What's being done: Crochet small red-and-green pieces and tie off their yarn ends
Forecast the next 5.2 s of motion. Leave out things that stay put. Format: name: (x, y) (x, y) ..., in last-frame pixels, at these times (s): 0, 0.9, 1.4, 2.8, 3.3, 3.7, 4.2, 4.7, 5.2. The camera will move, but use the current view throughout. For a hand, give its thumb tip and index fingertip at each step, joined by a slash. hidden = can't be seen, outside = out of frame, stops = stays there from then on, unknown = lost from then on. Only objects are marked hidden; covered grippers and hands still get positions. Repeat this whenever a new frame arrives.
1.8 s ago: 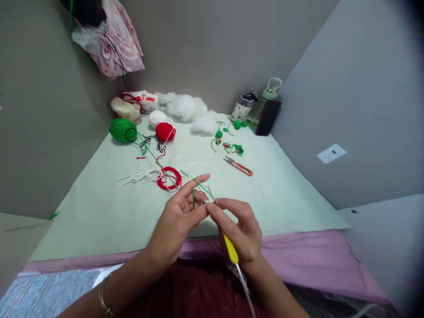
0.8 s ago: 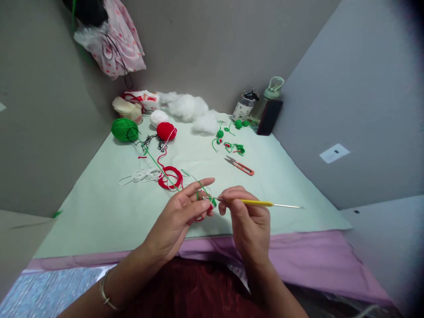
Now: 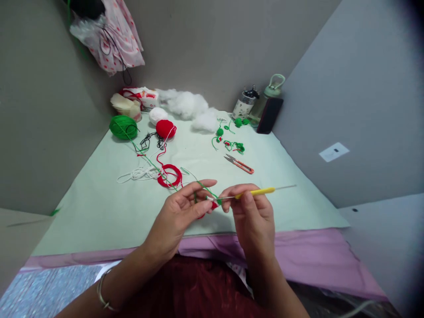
yellow-handled crochet hook: (256, 192) (270, 201) (270, 208) (236, 249) (256, 198) (260, 209) (254, 191) (252, 197) (256, 209)
small red-and-green crochet piece: (215, 203) (216, 204) (208, 197) (209, 196) (213, 200) (207, 193) (208, 203) (216, 203) (218, 210)
left hand: (214, 201)/(214, 183) (216, 201)/(218, 183) (210, 196)/(214, 184) (210, 197)/(209, 180) (212, 197)/(210, 173) (209, 191)/(211, 178) (210, 197)/(216, 178) (216, 205)/(210, 173) (221, 208)/(220, 184)
right hand: (245, 191)/(233, 195) (248, 200)/(235, 200) (241, 200)/(232, 195) (216, 213)/(205, 205) (233, 194)/(225, 195) (230, 200)/(223, 194) (238, 190)/(230, 191) (231, 197)/(222, 196) (226, 200)/(220, 198)

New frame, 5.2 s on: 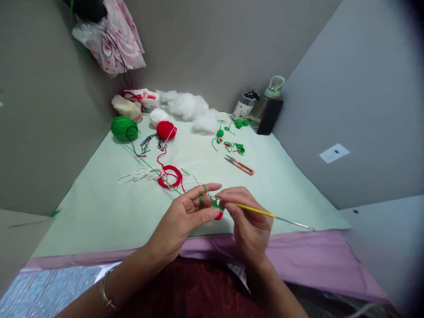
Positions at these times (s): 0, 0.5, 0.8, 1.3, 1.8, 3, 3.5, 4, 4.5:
yellow-handled crochet hook: (256, 210) (258, 198) (272, 203) (267, 205) (266, 217) (253, 202) (264, 198) (237, 249) (258, 216)
small red-and-green crochet piece: (218, 211) (215, 209) (212, 207) (212, 207) (213, 208) (219, 210) (217, 209) (212, 204) (218, 209)
left hand: (221, 209)/(220, 186) (218, 205)/(216, 194) (213, 199)/(210, 197) (213, 197)/(210, 197) (215, 200)/(211, 200) (219, 210)/(208, 171) (215, 205)/(208, 177) (215, 207)/(206, 176) (220, 208)/(218, 183)
right hand: (226, 201)/(220, 199) (238, 197)/(229, 194) (247, 197)/(240, 194) (241, 200)/(233, 198) (235, 209)/(227, 206) (231, 203)/(224, 204) (243, 200)/(235, 204) (217, 220)/(208, 211) (229, 207)/(220, 204)

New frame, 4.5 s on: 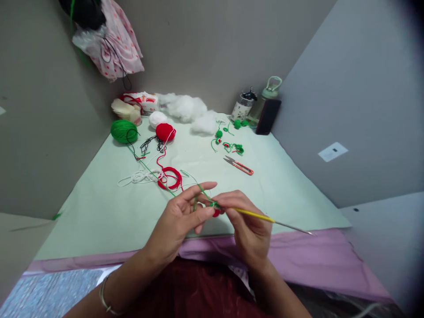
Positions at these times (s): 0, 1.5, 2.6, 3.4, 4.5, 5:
yellow-handled crochet hook: (256, 216) (263, 218) (227, 251) (251, 207) (225, 241) (259, 210)
small red-and-green crochet piece: (216, 209) (209, 200) (206, 201) (213, 204) (207, 201) (203, 197)
left hand: (219, 208)/(216, 184) (209, 201)/(209, 185) (209, 199)/(205, 176) (214, 203)/(212, 179) (211, 197)/(209, 178) (208, 195)/(209, 180)
right hand: (227, 207)/(218, 204) (232, 210)/(223, 205) (210, 218)/(203, 211) (225, 202)/(217, 200) (216, 211)/(207, 206) (228, 201)/(222, 198)

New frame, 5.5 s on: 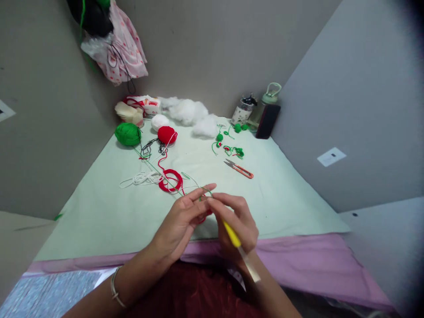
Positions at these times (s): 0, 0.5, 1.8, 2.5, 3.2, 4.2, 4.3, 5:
yellow-handled crochet hook: (232, 234) (257, 202) (231, 229) (216, 182) (240, 223) (218, 196) (216, 194) (242, 191)
small red-and-green crochet piece: (207, 200) (204, 198) hidden (194, 200) (207, 233) (187, 211) (189, 209) (213, 212)
orange thread snips: (239, 169) (239, 169) (239, 169) (239, 169) (229, 163) (207, 170) (220, 164) (220, 164)
left hand: (212, 197)/(213, 183) (208, 194)/(206, 176) (215, 202)/(207, 175) (199, 185)/(194, 187) (223, 214)/(213, 216) (197, 192)/(191, 196) (195, 189)/(191, 194) (217, 209)/(217, 190)
right hand: (219, 209)/(214, 201) (230, 197)/(222, 195) (216, 206)/(207, 202) (217, 189)/(213, 176) (237, 164)/(229, 163) (201, 177)/(205, 161) (201, 196)/(201, 164) (220, 188)/(217, 183)

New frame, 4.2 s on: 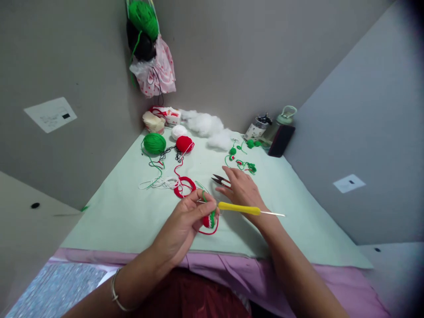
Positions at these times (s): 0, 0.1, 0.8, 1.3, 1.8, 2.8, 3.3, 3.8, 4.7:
yellow-handled crochet hook: (239, 208) (237, 206) (260, 206) (278, 199) (276, 231) (261, 252) (252, 259) (253, 263) (261, 260)
small red-and-green crochet piece: (209, 219) (210, 217) (231, 224) (220, 210) (220, 207) (225, 209) (232, 213) (228, 215) (226, 216)
orange thread snips: (223, 181) (238, 177) stops
left hand: (220, 202)/(212, 205) (217, 199)/(211, 203) (235, 221)/(234, 203) (223, 206)/(221, 193) (222, 203)/(220, 191) (228, 211)/(224, 201) (226, 207)/(224, 197) (223, 205)/(223, 194) (225, 208)/(222, 190)
right hand: (215, 188)/(220, 172) (218, 206)/(220, 175) (238, 201)/(236, 196) (265, 194)/(257, 197) (246, 220)/(240, 216) (235, 222)/(228, 214) (233, 227)/(232, 220) (232, 230)/(228, 225) (233, 228)/(228, 224)

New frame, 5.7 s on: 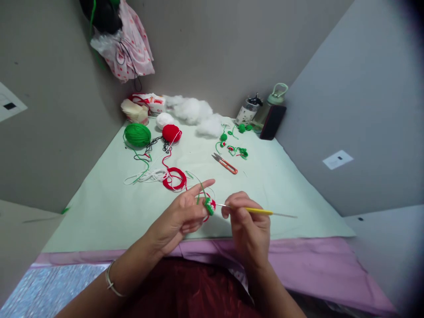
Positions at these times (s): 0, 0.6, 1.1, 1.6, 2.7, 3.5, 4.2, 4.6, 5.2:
yellow-handled crochet hook: (256, 211) (254, 209) (259, 222) (241, 213) (249, 206) (248, 206) (238, 210) (240, 209) (248, 201)
small red-and-green crochet piece: (209, 206) (218, 207) (218, 210) (220, 196) (222, 209) (229, 214) (218, 214) (222, 213) (220, 199)
left hand: (215, 210)/(215, 181) (220, 210)/(219, 198) (222, 205)/(219, 193) (222, 198)/(212, 190) (217, 198)/(211, 201) (216, 199)/(214, 197) (207, 188)/(207, 184) (203, 181)/(200, 172) (210, 202)/(211, 197)
right hand: (238, 207)/(231, 206) (231, 204)/(224, 202) (230, 205)/(223, 200) (221, 202)/(220, 196) (227, 207)/(234, 207) (234, 208)/(239, 210) (222, 209)/(228, 211) (226, 209)/(232, 211) (224, 196)/(228, 195)

